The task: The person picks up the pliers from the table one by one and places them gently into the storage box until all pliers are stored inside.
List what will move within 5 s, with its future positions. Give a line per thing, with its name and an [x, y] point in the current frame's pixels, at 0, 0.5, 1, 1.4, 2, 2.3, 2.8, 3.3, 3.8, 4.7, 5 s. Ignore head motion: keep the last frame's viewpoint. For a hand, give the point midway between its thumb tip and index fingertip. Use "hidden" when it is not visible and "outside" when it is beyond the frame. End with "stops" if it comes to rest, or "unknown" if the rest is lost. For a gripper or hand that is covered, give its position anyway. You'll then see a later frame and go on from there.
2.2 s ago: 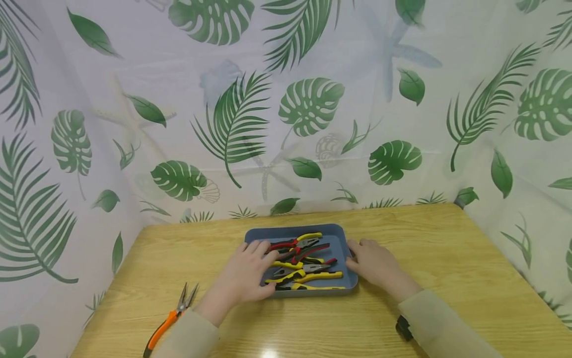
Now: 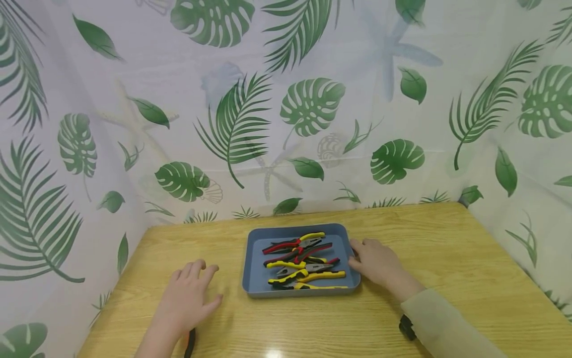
left hand: [234, 273] [221, 277] [211, 280] [206, 284] [207, 290] [208, 294] [209, 303] [208, 307] [204, 303] [205, 307] [204, 308]

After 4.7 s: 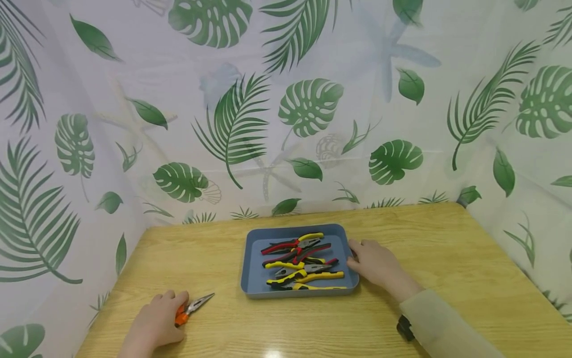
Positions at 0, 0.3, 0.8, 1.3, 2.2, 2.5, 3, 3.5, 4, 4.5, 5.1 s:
orange and black needle-nose pliers: [182, 314] [181, 314] [184, 306] [188, 294] [198, 280] [203, 277] [209, 272] [218, 270] [231, 267] [242, 266] [249, 266]
left hand: [203, 308] [202, 309] [202, 303] [203, 291] [213, 277] [217, 274] [222, 269] [230, 266] [242, 263] [254, 263] [259, 262]

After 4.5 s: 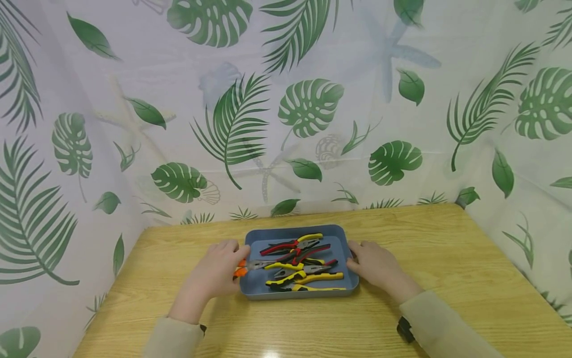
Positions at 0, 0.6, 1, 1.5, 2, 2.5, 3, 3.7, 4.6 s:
orange and black needle-nose pliers: [241, 267] [248, 268] [256, 268] [264, 267] [269, 266] [275, 266] [283, 265] [293, 261] [299, 263]
left hand: [253, 264] [258, 263] [265, 263] [273, 263] [279, 262] [284, 260] [291, 258] [302, 256] [307, 257]

